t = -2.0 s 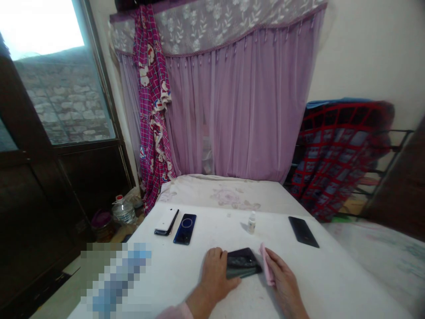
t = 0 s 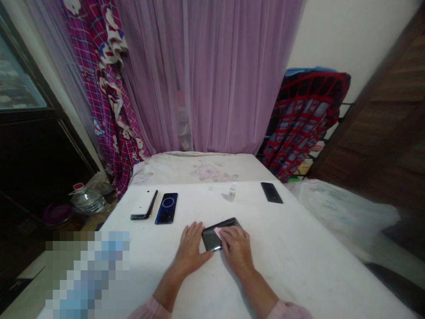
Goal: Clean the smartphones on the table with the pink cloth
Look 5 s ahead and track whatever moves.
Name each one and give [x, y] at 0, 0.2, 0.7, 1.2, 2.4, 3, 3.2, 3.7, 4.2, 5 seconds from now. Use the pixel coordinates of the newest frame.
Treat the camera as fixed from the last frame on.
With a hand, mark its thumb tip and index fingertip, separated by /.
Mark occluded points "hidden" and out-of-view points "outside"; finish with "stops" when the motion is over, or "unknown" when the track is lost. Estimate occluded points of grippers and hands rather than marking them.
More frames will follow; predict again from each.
dark green glossy smartphone: [220, 235] [223, 235] [221, 235] [221, 234] [223, 235] [223, 235] [223, 236] [224, 234] [224, 235] [209, 246]
pink cloth: [219, 233] [213, 234] [230, 221] [230, 219] [230, 237] [232, 233] [232, 235] [211, 246] [241, 226] [218, 250]
left hand: [208, 251]/[206, 229] [208, 251]/[206, 229] [208, 252]/[205, 228] [208, 251]/[206, 228] [209, 251]/[205, 228] [209, 250]/[206, 228] [208, 253]/[206, 228] [207, 252]/[206, 228] [211, 254]/[205, 227] [200, 234]/[202, 232]
right hand: [225, 238]/[217, 233] [217, 240]/[210, 235] [234, 223]/[230, 220] [233, 221]/[228, 218] [233, 240]/[225, 237] [233, 235]/[228, 234] [234, 238]/[228, 238] [214, 249]/[210, 252] [242, 225]/[239, 220] [225, 250]/[218, 250]

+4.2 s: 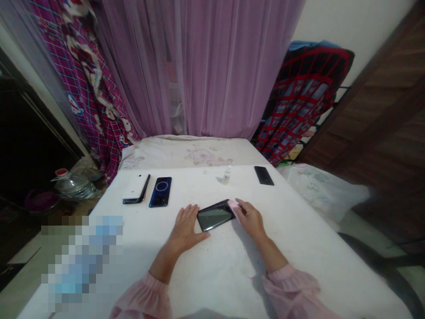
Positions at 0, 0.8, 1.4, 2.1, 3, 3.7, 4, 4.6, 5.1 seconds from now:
dark green glossy smartphone: [217, 215] [203, 226] [207, 224] [207, 223] [201, 206] [211, 224] stops
pink cloth: [234, 206] [212, 229] [217, 205] [220, 206] [231, 204] [237, 223] [227, 236] [212, 205] [223, 230]
left hand: [205, 233]/[200, 209] [194, 215]/[196, 213] [210, 239]/[204, 213] [210, 239]/[203, 212] [193, 213]/[196, 202] [215, 215]/[215, 206] [217, 254]/[204, 213] [213, 248]/[205, 213] [213, 248]/[205, 213]
right hand: [235, 206]/[232, 202] [218, 229]/[212, 229] [215, 203]/[215, 208] [217, 204]/[219, 211] [230, 201]/[229, 205] [236, 211]/[232, 212] [225, 224]/[220, 225] [210, 197]/[208, 201] [220, 220]/[216, 222]

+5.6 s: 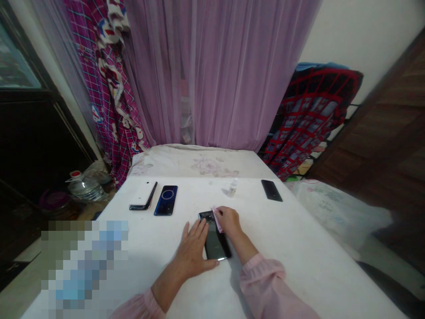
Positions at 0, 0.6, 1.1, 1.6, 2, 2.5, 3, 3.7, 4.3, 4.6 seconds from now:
pink cloth: [217, 220] [219, 223] [229, 250] [243, 242] [255, 235] [237, 236] [227, 228] [231, 234] [229, 229] [217, 224]
left hand: [217, 264]/[210, 225] [216, 263]/[209, 225] [215, 264]/[211, 224] [210, 241]/[206, 216] [213, 256]/[217, 224] [210, 248]/[203, 224] [208, 245]/[204, 223] [209, 245]/[205, 223] [203, 239]/[198, 219] [200, 237]/[197, 222]
right hand: [216, 210]/[214, 213] [217, 214]/[215, 217] [225, 236]/[221, 239] unknown

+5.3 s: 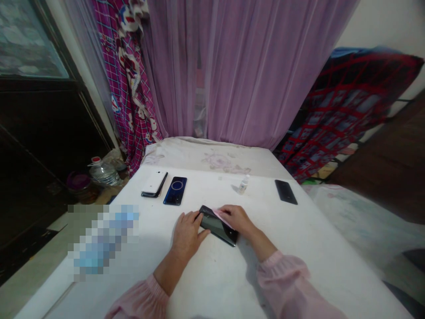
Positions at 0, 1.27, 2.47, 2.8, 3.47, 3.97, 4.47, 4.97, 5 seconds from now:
pink cloth: [222, 217] hidden [231, 211] [230, 211] [227, 210] [226, 210] [227, 209] [232, 208] [232, 208]
left hand: [206, 229]/[204, 216] [211, 227]/[218, 223] [220, 250]/[225, 236] [219, 251]/[225, 235] [220, 250]/[225, 235] [219, 250]/[224, 235] [220, 250]/[225, 235] [232, 255]/[225, 232] [234, 257]/[225, 231]

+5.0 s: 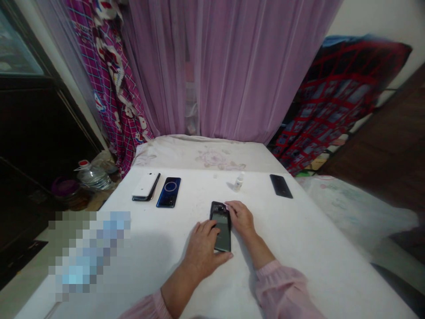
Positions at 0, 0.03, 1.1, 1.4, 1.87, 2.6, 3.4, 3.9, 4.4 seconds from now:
dark green glossy smartphone: [220, 227] [220, 227] [206, 224] [209, 225] [210, 227] [211, 228] [211, 230] stops
pink cloth: [228, 206] [228, 206] [219, 213] stops
left hand: [229, 256]/[222, 233] [232, 258]/[222, 232] [212, 235]/[211, 217] [213, 234]/[212, 218] [213, 237]/[214, 220] [214, 238]/[215, 221] [210, 240]/[215, 222] [213, 240]/[215, 223] [214, 240]/[217, 223]
right hand: [229, 206]/[224, 204] [229, 206]/[224, 204] [223, 216]/[217, 216] [226, 218]/[220, 219] [226, 219]/[219, 220] [223, 215]/[216, 214] [224, 217]/[217, 215] stops

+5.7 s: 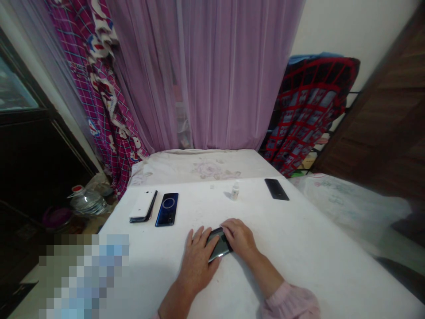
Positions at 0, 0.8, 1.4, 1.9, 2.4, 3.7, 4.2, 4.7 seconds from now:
pink cloth: [224, 228] [224, 231] [221, 228] [222, 230] [225, 236] [217, 233] [219, 240] [220, 246]
left hand: [214, 257]/[219, 236] [218, 254]/[212, 235] [217, 255]/[212, 235] [218, 256]/[213, 236] [227, 263]/[213, 233] [217, 267]/[212, 232] stops
right hand: [225, 226]/[220, 226] [227, 234]/[221, 234] [223, 231]/[216, 231] [225, 232]/[218, 232] [228, 239]/[220, 237] [223, 234]/[214, 234] [225, 241]/[216, 242] [226, 244]/[220, 247]

